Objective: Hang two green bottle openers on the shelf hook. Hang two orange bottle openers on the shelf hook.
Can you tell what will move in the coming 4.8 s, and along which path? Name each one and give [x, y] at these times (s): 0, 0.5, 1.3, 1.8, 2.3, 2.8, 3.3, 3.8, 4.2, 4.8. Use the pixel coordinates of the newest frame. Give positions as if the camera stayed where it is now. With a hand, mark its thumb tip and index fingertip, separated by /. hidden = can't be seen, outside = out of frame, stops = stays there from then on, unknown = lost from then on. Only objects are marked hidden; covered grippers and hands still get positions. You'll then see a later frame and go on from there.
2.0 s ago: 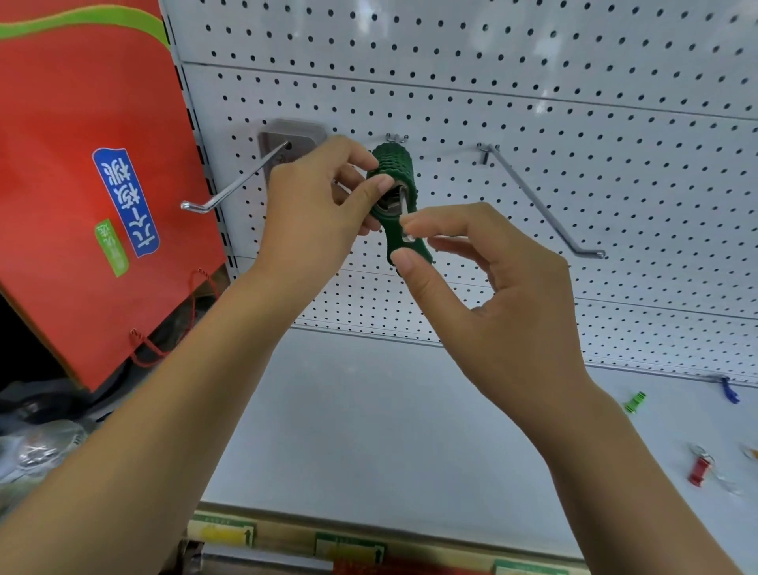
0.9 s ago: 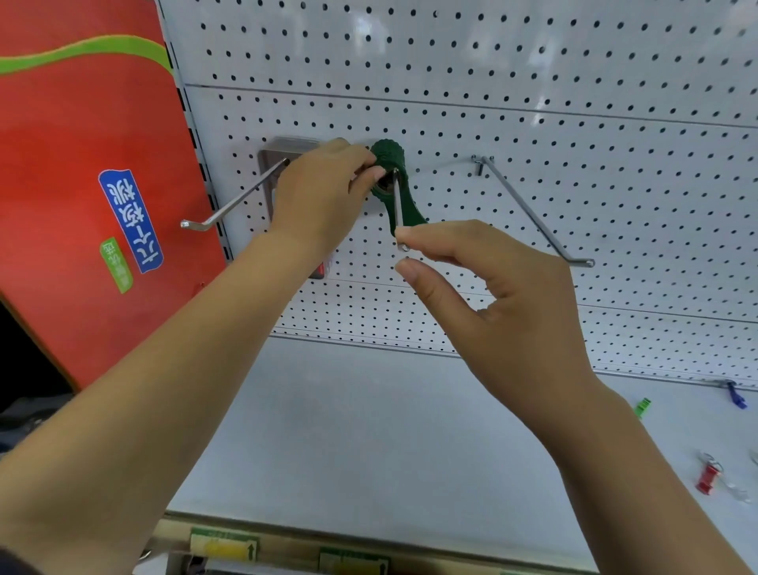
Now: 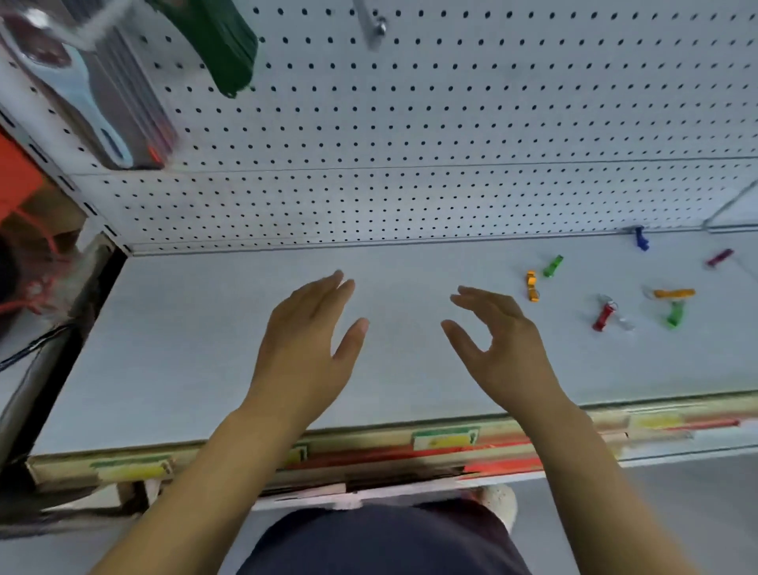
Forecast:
orange keychain bottle opener: [532, 286] [532, 286] [537, 285] [546, 287] [534, 284] [504, 277] [314, 162] [198, 184] [346, 80] [379, 141]
orange keychain bottle opener: [674, 293] [674, 293] [671, 295] [678, 290] [671, 269] [610, 256] [465, 188] [394, 79] [389, 99] [382, 126]
left hand: [360, 318]/[347, 278] [548, 331]/[531, 302] [551, 298]/[536, 299] [558, 299]/[554, 302] [595, 279]/[590, 287] [526, 221]/[507, 211] [351, 146]/[280, 101] [240, 173]/[188, 118] [401, 62]/outside [345, 67]/[362, 17]
right hand: [447, 328]/[453, 303] [646, 356]/[645, 342] [654, 297]/[649, 292] [665, 276]/[663, 270] [680, 251]/[676, 244] [607, 211]/[593, 200] [437, 94]/[455, 53] [351, 73]/[379, 30] [545, 27]/[464, 33] outside/[454, 8]

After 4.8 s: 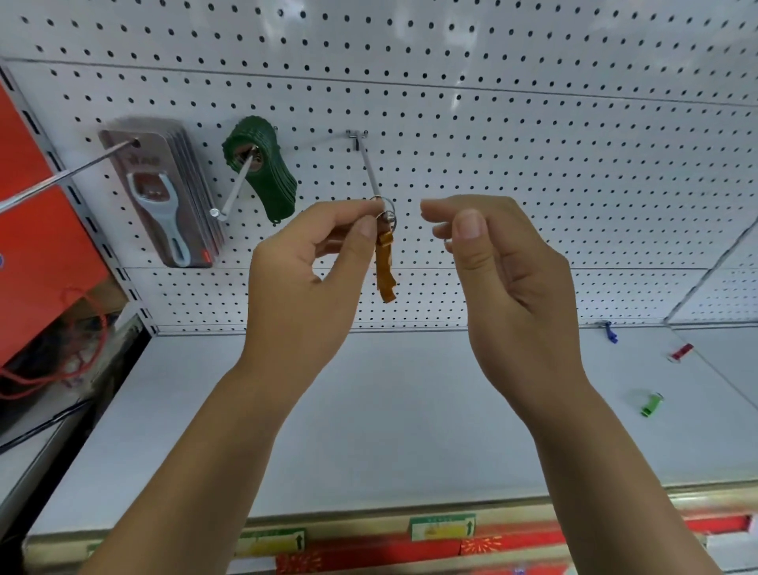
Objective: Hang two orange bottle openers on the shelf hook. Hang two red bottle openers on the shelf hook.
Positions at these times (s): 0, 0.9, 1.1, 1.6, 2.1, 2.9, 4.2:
orange keychain bottle opener: [385, 267] [363, 199] [361, 188] [359, 180] stops
orange keychain bottle opener: [387, 260] [363, 194] [361, 183] [359, 174] stops
red keychain bottle opener: [585, 404] [585, 404] [585, 404] [585, 404] [585, 404] [585, 404] [639, 367]
red keychain bottle opener: [681, 352] [681, 352] [681, 352] [681, 352] [681, 352] [681, 352] [665, 370]
left hand: [366, 227]/[378, 204] [355, 151]/[366, 155] [354, 145]/[364, 150] [350, 149]/[359, 136] [382, 295]/[365, 261] [585, 419]/[563, 397] [633, 370]/[633, 370]
right hand: [471, 212]/[428, 209] [419, 230]/[390, 216] [408, 237]/[390, 215] [402, 258]/[395, 215] [488, 319]/[495, 281] [655, 428]/[650, 414] [666, 381]/[653, 366]

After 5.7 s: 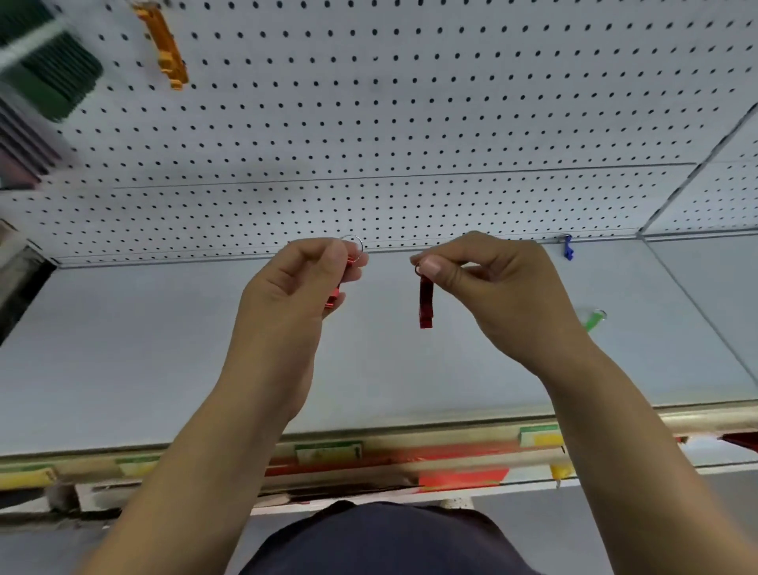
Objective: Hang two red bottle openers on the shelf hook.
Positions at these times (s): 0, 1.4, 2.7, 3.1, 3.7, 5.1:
red keychain bottle opener: [334, 294] [11, 161] [80, 143] [119, 111] [142, 66] [160, 60]
red keychain bottle opener: [425, 301] [24, 186] [92, 151] [126, 119] [145, 72] [158, 65]
left hand: [335, 251]/[355, 252] outside outside/[3, 42] [41, 32]/[49, 10] outside [152, 163]/[135, 124]
right hand: [421, 263]/[416, 265] outside outside outside outside [273, 195]/[278, 147]

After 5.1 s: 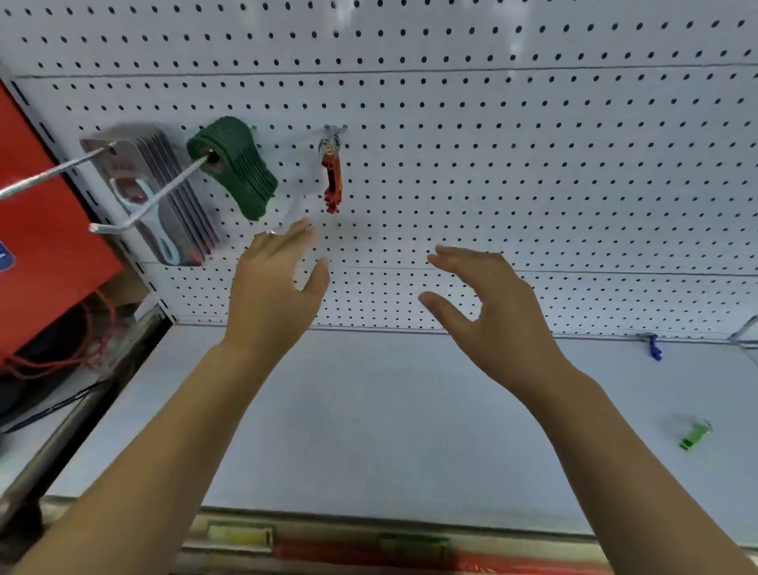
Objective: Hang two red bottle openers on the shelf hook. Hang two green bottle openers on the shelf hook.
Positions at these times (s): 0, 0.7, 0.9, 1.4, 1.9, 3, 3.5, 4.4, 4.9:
green keychain bottle opener: hidden [550, 370] [550, 370] [556, 370] [571, 399] [498, 405] [371, 381] [249, 370] [279, 296]
green keychain bottle opener: [694, 435] [694, 435] [694, 435] [684, 441] [681, 446] [546, 403] [407, 386] [297, 285] [290, 290]
left hand: [323, 263]/[312, 232] [541, 407]/[526, 381] [564, 396]/[546, 377] [562, 383]/[546, 381] [571, 409]/[566, 403] [476, 395]/[485, 367] [343, 374]/[342, 361] [221, 316]/[247, 317] [248, 230]/[265, 222]
right hand: [425, 297]/[430, 259] [655, 434]/[649, 415] [709, 441]/[709, 429] [694, 420]/[699, 420] [689, 426]/[712, 429] [567, 405]/[567, 397] [423, 363]/[426, 363] [293, 222]/[289, 224] [321, 217]/[309, 217]

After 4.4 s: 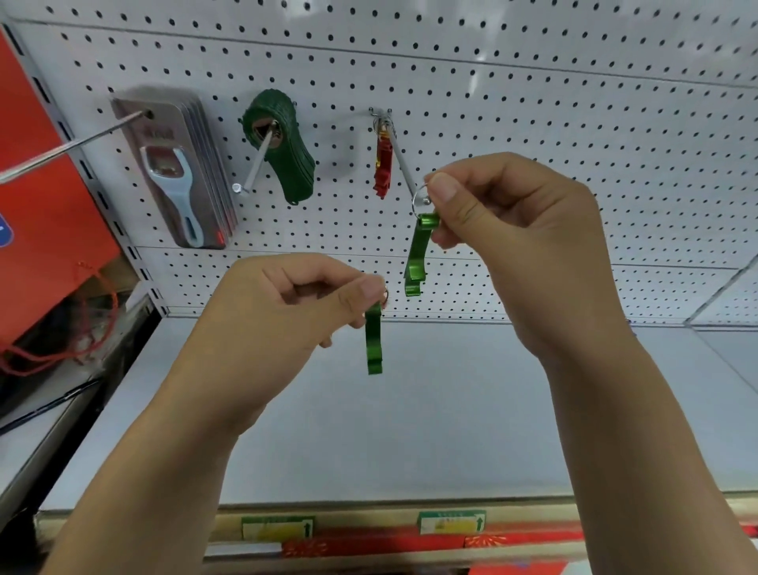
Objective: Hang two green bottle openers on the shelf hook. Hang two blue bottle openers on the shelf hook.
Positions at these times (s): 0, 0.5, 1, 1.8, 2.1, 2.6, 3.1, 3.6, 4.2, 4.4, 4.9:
green keychain bottle opener: [374, 338] [420, 262] [402, 254] [390, 191] [383, 178] stops
green keychain bottle opener: [418, 254] [398, 261] [402, 245] [390, 186] [383, 173] stops
left hand: [377, 279]/[385, 283] [427, 190]/[441, 183] [412, 192]/[420, 187] [397, 137]/[402, 139] [393, 130]/[396, 129] [395, 125]/[400, 128] [368, 148]/[369, 128] [447, 372]/[429, 339] [601, 414]/[581, 397] [620, 394]/[603, 384] [604, 390]/[600, 385]
right hand: [439, 189]/[436, 190] [456, 186]/[444, 185] [440, 209]/[439, 201] [424, 218]/[426, 204] [425, 223]/[427, 205] [424, 226]/[426, 206] [446, 231]/[454, 192] [539, 360]/[545, 340] [672, 414]/[671, 405] [669, 384]/[666, 378] [627, 334]/[629, 337]

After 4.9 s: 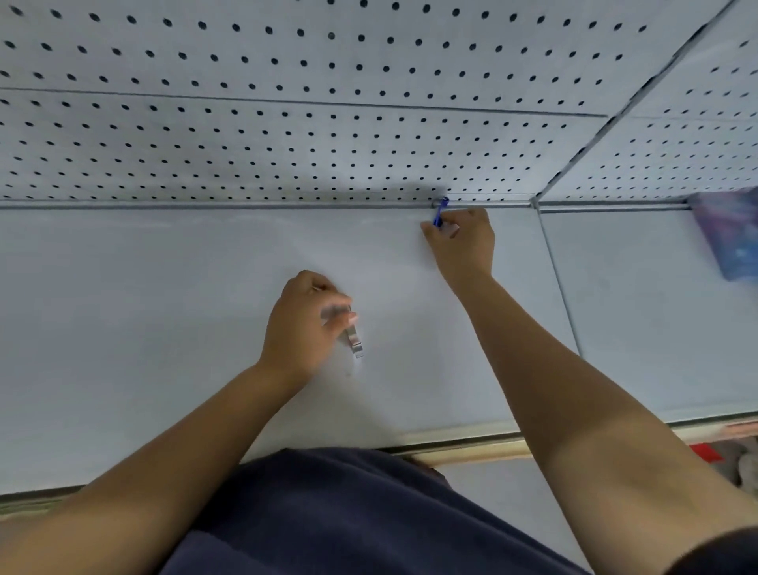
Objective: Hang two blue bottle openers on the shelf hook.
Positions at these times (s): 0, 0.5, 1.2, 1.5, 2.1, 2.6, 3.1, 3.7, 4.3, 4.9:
silver keychain bottle opener: [353, 338] [348, 343] [341, 344] [339, 349] [216, 381] outside outside hidden hidden hidden
blue keychain bottle opener: [441, 213] [416, 318] [398, 329] [407, 361] [278, 383] outside outside hidden hidden hidden
left hand: [349, 313]/[349, 305] [344, 316]/[343, 313] [337, 325]/[335, 306] [333, 328]/[325, 318] [196, 346]/[197, 345] outside outside unknown
right hand: [429, 223]/[436, 226] [418, 346]/[420, 334] [388, 330]/[396, 317] [393, 335]/[397, 331] [298, 356]/[284, 338] outside outside unknown

